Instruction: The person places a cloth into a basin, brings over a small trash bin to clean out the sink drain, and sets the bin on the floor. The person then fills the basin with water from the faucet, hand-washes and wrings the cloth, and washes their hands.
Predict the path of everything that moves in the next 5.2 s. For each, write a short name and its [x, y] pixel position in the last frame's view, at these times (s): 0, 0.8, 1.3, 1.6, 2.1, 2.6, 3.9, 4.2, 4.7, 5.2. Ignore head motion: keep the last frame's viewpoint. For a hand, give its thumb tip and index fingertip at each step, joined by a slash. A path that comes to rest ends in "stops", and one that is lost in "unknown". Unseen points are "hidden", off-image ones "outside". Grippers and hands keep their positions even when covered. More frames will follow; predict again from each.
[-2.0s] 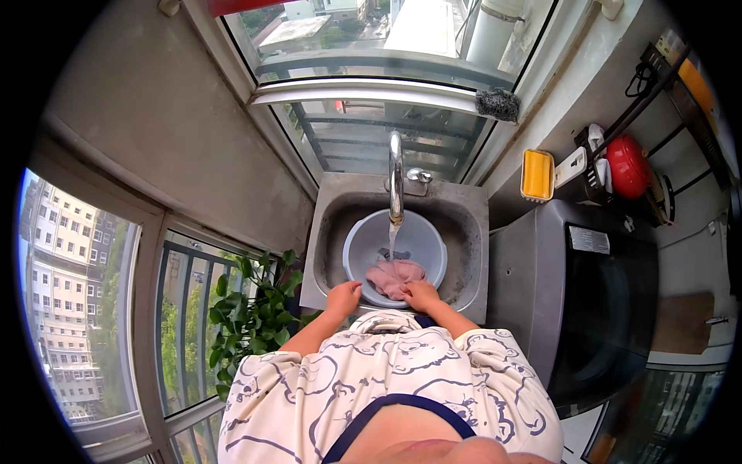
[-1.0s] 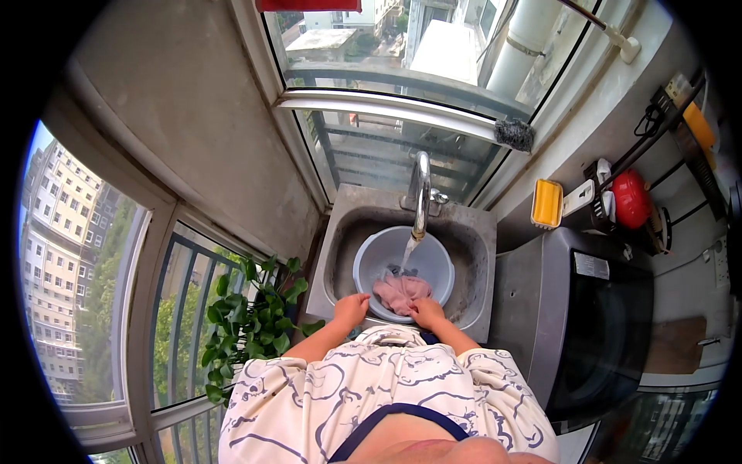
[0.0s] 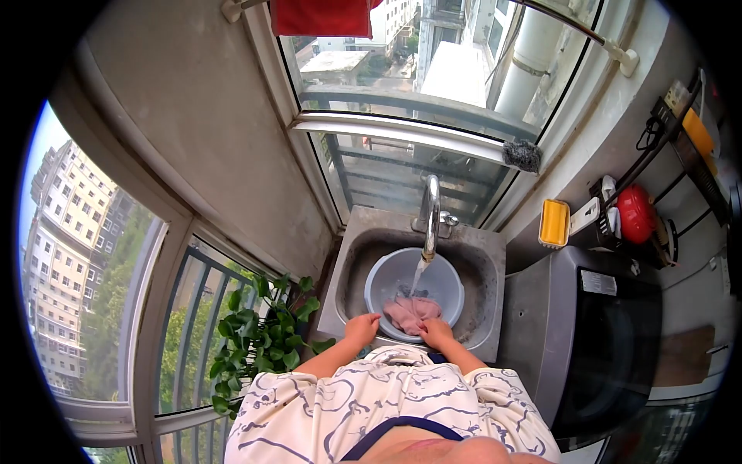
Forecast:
pink cloth: [410, 313] [410, 313] [410, 313] [410, 313] [410, 313] [410, 313] [411, 312] [421, 298] [407, 293] [408, 293]
left hand: [377, 318]/[379, 314] [389, 306]/[389, 301] [400, 280]/[409, 283] [399, 280]/[409, 283] [412, 281]/[416, 289] [414, 277]/[422, 277] [406, 302]/[400, 302] [395, 289]/[397, 290] [399, 309]/[397, 299] [394, 310]/[394, 301]
right hand: [421, 330]/[424, 327] [417, 306]/[417, 303] [413, 283]/[410, 284] [408, 280]/[402, 279] [416, 286]/[404, 285] [430, 287]/[419, 284] [418, 304]/[418, 304] [442, 294]/[446, 290] [415, 314]/[417, 293] [411, 310]/[411, 300]

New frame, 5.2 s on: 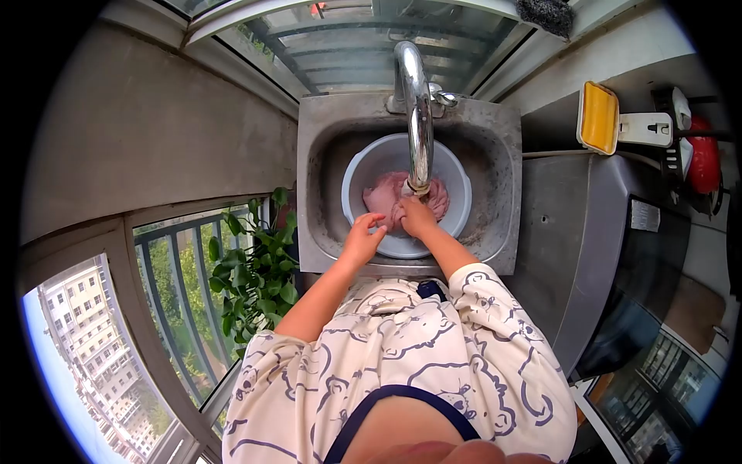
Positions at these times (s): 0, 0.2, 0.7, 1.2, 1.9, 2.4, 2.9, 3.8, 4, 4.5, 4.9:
pink cloth: [398, 195] [399, 204] [406, 204] [395, 194] [386, 188] [399, 226] [384, 201] [372, 188] [397, 221] [403, 184] [395, 224]
left hand: [384, 227]/[382, 213] [381, 225]/[380, 212] [382, 227]/[381, 217] [379, 192]/[370, 197] [398, 180]/[402, 183] [368, 185]/[373, 189] [392, 184]/[400, 184] [373, 172]/[394, 173] [392, 182]/[400, 185] [374, 173]/[392, 180] [389, 188]/[395, 184]
right hand: [406, 214]/[404, 199] [421, 209]/[422, 205] [444, 85]/[442, 91] [409, 175]/[417, 159] [392, 185]/[397, 182] [409, 197]/[410, 175] [387, 188]/[395, 177] [375, 198]/[384, 182] [402, 181]/[405, 180] [400, 198]/[414, 172] [393, 186]/[398, 183]

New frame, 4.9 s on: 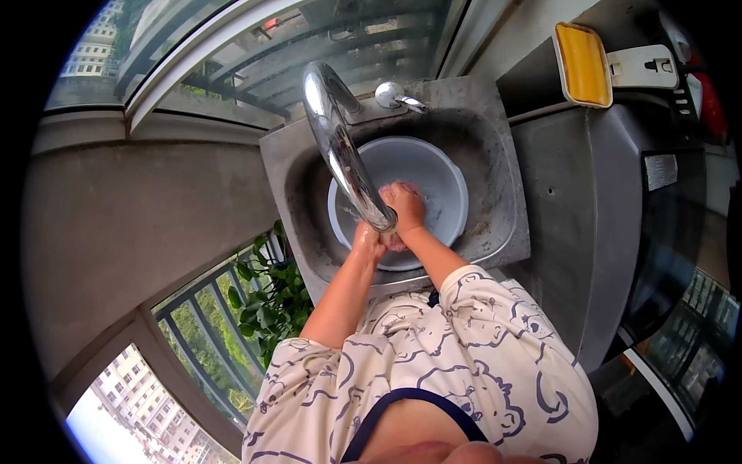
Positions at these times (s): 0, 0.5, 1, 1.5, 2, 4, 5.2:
pink cloth: [393, 238] [401, 220] [391, 234] [399, 224] [388, 235] [377, 230] [372, 215]
left hand: [378, 201]/[382, 195] [360, 197]/[370, 201] [386, 201]/[390, 196] [361, 194]/[374, 193] [380, 197]/[386, 193] [385, 204]/[393, 199] [345, 232]/[334, 221]
right hand: [379, 200]/[384, 194] [404, 202]/[403, 178] [383, 197]/[388, 192] [400, 208]/[399, 179] [392, 193]/[396, 195] [373, 200]/[386, 187] [356, 212]/[358, 217]

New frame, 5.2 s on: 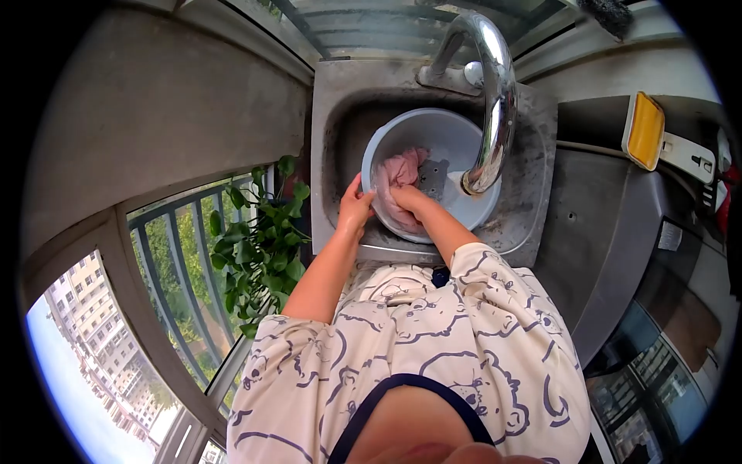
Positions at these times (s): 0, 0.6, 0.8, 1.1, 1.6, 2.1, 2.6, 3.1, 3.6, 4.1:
pink cloth: [400, 180] [420, 207] [455, 203] [430, 186] [442, 163] [421, 203] [463, 207] [436, 197] [432, 188] [433, 189]
left hand: [373, 186]/[363, 172] [376, 180]/[364, 164] [379, 185]/[367, 167] [380, 186]/[367, 168] [387, 181]/[378, 157] [405, 155]/[406, 158] [419, 185]/[418, 180] [406, 173]/[406, 177] [420, 174]/[415, 157] [400, 156]/[404, 152]
right hand: [386, 171]/[384, 177] [440, 229]/[446, 216] [485, 197]/[485, 189] [424, 204]/[427, 198] [432, 199]/[434, 168] [426, 173]/[433, 166] [474, 217]/[480, 215] [475, 195]/[481, 194] [437, 172]/[442, 157] [440, 167]/[454, 156]

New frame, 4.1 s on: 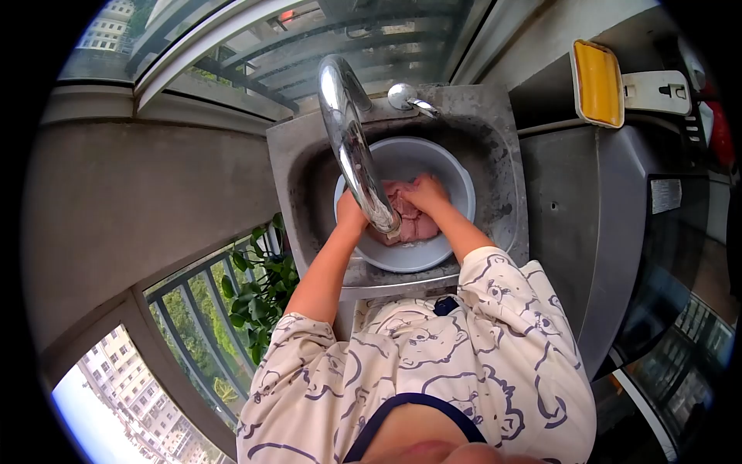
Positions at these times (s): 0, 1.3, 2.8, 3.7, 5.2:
pink cloth: [406, 217] [402, 213] [403, 212] [398, 229] [402, 254]
left hand: [366, 194]/[370, 189] [359, 234]/[363, 232] [399, 227]/[399, 220] [390, 216]/[408, 216] [390, 229]/[409, 231]
right hand: [405, 195]/[418, 179] [442, 209]/[439, 205] [419, 217]/[414, 220] [408, 234]/[411, 224] [403, 255]/[401, 249]

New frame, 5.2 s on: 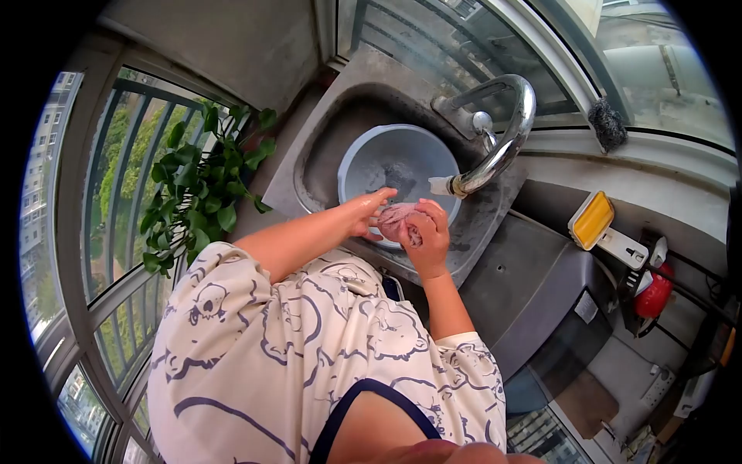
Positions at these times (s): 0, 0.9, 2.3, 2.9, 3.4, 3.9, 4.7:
pink cloth: [397, 219] [414, 219] [338, 196] [364, 180] [365, 209] [344, 211] [364, 197]
light blue plastic basin: [399, 184] [399, 184] [403, 195] [411, 195] [415, 217] [402, 181] [396, 184]
left hand: [400, 195]/[401, 207] [424, 261]/[425, 256] [346, 151]/[353, 152] [347, 136]/[353, 141] [344, 160]/[350, 164] [340, 161]/[341, 166] [362, 169]/[360, 163]
right hand: [406, 219]/[414, 214] [396, 197]/[388, 199] [447, 220]/[463, 212] [480, 198]/[477, 212] [474, 217]/[469, 224] [440, 213]/[451, 206] [484, 164]/[503, 153]

